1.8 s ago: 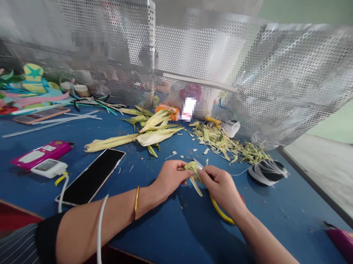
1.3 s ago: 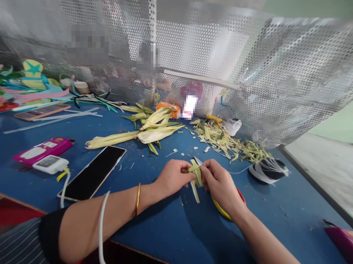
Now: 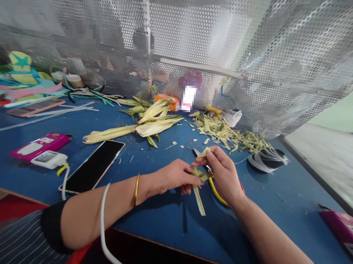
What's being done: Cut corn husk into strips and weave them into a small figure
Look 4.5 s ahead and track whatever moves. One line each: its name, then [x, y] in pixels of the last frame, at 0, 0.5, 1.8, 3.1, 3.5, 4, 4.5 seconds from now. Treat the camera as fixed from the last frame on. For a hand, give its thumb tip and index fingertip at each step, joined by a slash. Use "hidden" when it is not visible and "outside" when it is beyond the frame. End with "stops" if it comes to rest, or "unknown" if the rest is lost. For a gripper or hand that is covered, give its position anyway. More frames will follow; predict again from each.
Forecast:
knotted corn husk strips: [199, 174] [188, 153] [189, 150] [196, 164] [193, 162] [193, 158] [199, 181]
left hand: [207, 182]/[199, 186] [193, 155]/[190, 161] [197, 159]/[194, 162] [202, 167]/[198, 171] [199, 162]/[194, 167] [197, 159]/[193, 164] [206, 181]/[194, 193]
right hand: [206, 150]/[203, 156] [192, 167]/[197, 180] [192, 168]/[188, 171] [199, 156]/[202, 164] [201, 153]/[201, 163] [200, 162]/[205, 173] [195, 162]/[200, 169]

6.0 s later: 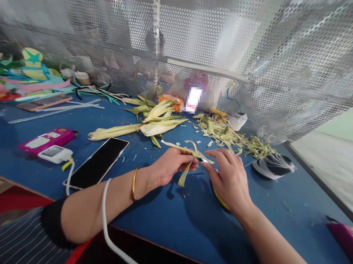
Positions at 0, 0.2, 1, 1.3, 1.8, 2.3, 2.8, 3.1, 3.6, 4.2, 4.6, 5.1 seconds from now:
knotted corn husk strips: [195, 155] [196, 158] [197, 156] [194, 158] [199, 175] [200, 179] [202, 181] [197, 162] [195, 160] [200, 171] [193, 152] [194, 155]
left hand: [199, 160]/[198, 159] [199, 164]/[200, 164] [199, 156]/[199, 160] [197, 158]/[199, 158] [206, 174]/[202, 180] [209, 178]/[203, 185] [209, 179]/[202, 188] [202, 155]/[199, 169] [201, 160]/[195, 165] [205, 167]/[199, 176] [199, 153]/[200, 156] [201, 158]/[199, 156]
right hand: [203, 163]/[201, 159] [202, 162]/[203, 171] [204, 165]/[205, 174] [197, 165]/[199, 177] [203, 159]/[204, 167] [206, 158]/[207, 156] [207, 158]/[205, 163] [211, 156]/[212, 170] [197, 169]/[200, 180] [202, 160]/[204, 169] [204, 156]/[203, 157] [189, 168]/[190, 180]

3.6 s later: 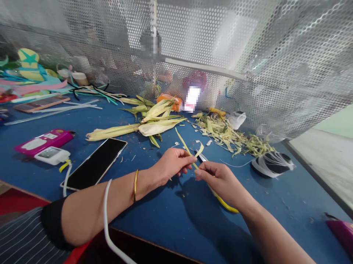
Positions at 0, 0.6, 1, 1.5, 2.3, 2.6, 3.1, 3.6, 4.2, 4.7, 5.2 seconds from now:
knotted corn husk strips: [194, 159] [199, 170] [192, 152] [193, 154] [193, 156] [194, 158] [199, 175] [200, 171] [197, 158] [198, 159] [197, 162]
left hand: [200, 159]/[194, 164] [204, 166]/[198, 175] [197, 152]/[199, 155] [199, 158]/[198, 155] [201, 157]/[200, 159] [202, 157]/[198, 159] [207, 179]/[198, 188] [205, 167]/[205, 174] [200, 152]/[202, 159] [198, 161]/[199, 160] [198, 160]/[201, 159]
right hand: [195, 169]/[199, 180] [201, 159]/[203, 168] [203, 155]/[201, 156] [188, 168]/[188, 179] [203, 160]/[203, 156] [201, 166]/[198, 174] [199, 164]/[198, 171] [214, 155]/[211, 156] [200, 163]/[199, 170] [207, 163]/[200, 164] [204, 160]/[199, 162]

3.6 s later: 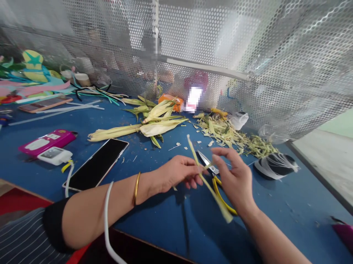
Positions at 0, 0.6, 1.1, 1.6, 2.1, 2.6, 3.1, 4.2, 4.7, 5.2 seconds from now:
knotted corn husk strips: [201, 172] [198, 159] [199, 160] [198, 163] [199, 171] [200, 177] [201, 175] [190, 158] [191, 157] [191, 162]
left hand: [207, 168]/[207, 175] [201, 154]/[204, 160] [199, 162]/[201, 161] [200, 161]/[203, 161] [204, 170]/[204, 174] [207, 175]/[204, 184] [205, 170]/[202, 178] [195, 159]/[191, 159] [196, 155]/[193, 156] [196, 160]/[197, 165]
right hand: [216, 156]/[213, 157] [202, 164]/[201, 171] [209, 165]/[201, 165] [206, 161]/[201, 164] [206, 159]/[205, 167] [199, 164]/[198, 167] [206, 156]/[205, 157] [205, 163]/[202, 169] [206, 166]/[201, 165] [204, 167]/[193, 166]

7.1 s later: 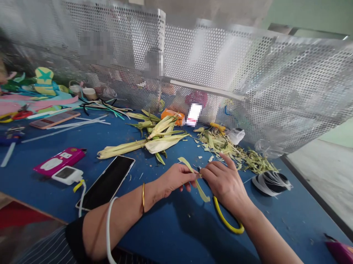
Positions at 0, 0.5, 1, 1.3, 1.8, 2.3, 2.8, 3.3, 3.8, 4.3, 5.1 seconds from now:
knotted corn husk strips: [195, 177] [199, 194] [198, 182] [195, 176] [195, 176] [197, 172] [201, 177] [201, 178] [201, 177] [197, 177] [195, 176]
left hand: [202, 175]/[199, 182] [203, 192]/[198, 203] [199, 181]/[198, 187] [201, 175]/[201, 179] [199, 174]/[202, 181] [203, 175]/[201, 172] [203, 177]/[204, 175] [205, 176]/[204, 178] [202, 188]/[208, 175] [203, 175]/[202, 173] [200, 175]/[198, 175]
right hand: [207, 173]/[203, 178] [197, 175]/[200, 182] [203, 182]/[199, 184] [199, 182]/[196, 183] [199, 183]/[193, 181] [192, 196]/[184, 192] [202, 173]/[201, 178] [201, 174]/[202, 181] [204, 174]/[201, 178] [199, 175]/[199, 179] [198, 187]/[189, 186]

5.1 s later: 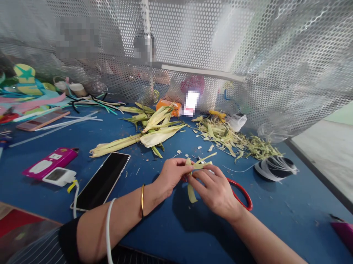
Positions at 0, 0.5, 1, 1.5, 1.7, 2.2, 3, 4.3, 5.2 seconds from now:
knotted corn husk strips: [192, 168] [200, 172] [198, 167] [198, 167] [199, 168] [198, 168] [199, 181] [200, 174] [196, 164]
left hand: [198, 167]/[196, 166] [203, 169]/[205, 173] [196, 165]/[196, 164] [197, 166]/[197, 165] [198, 168]/[199, 169] [199, 170]/[201, 170] [201, 179]/[202, 184] [204, 177]/[201, 181] [203, 170]/[200, 172]
right hand: [196, 179]/[187, 178] [204, 167]/[204, 173] [201, 165]/[202, 171] [205, 168]/[201, 167] [204, 166]/[205, 171] [199, 173]/[206, 183] [201, 170]/[201, 175] [208, 159]/[209, 163] [196, 181]/[191, 179]

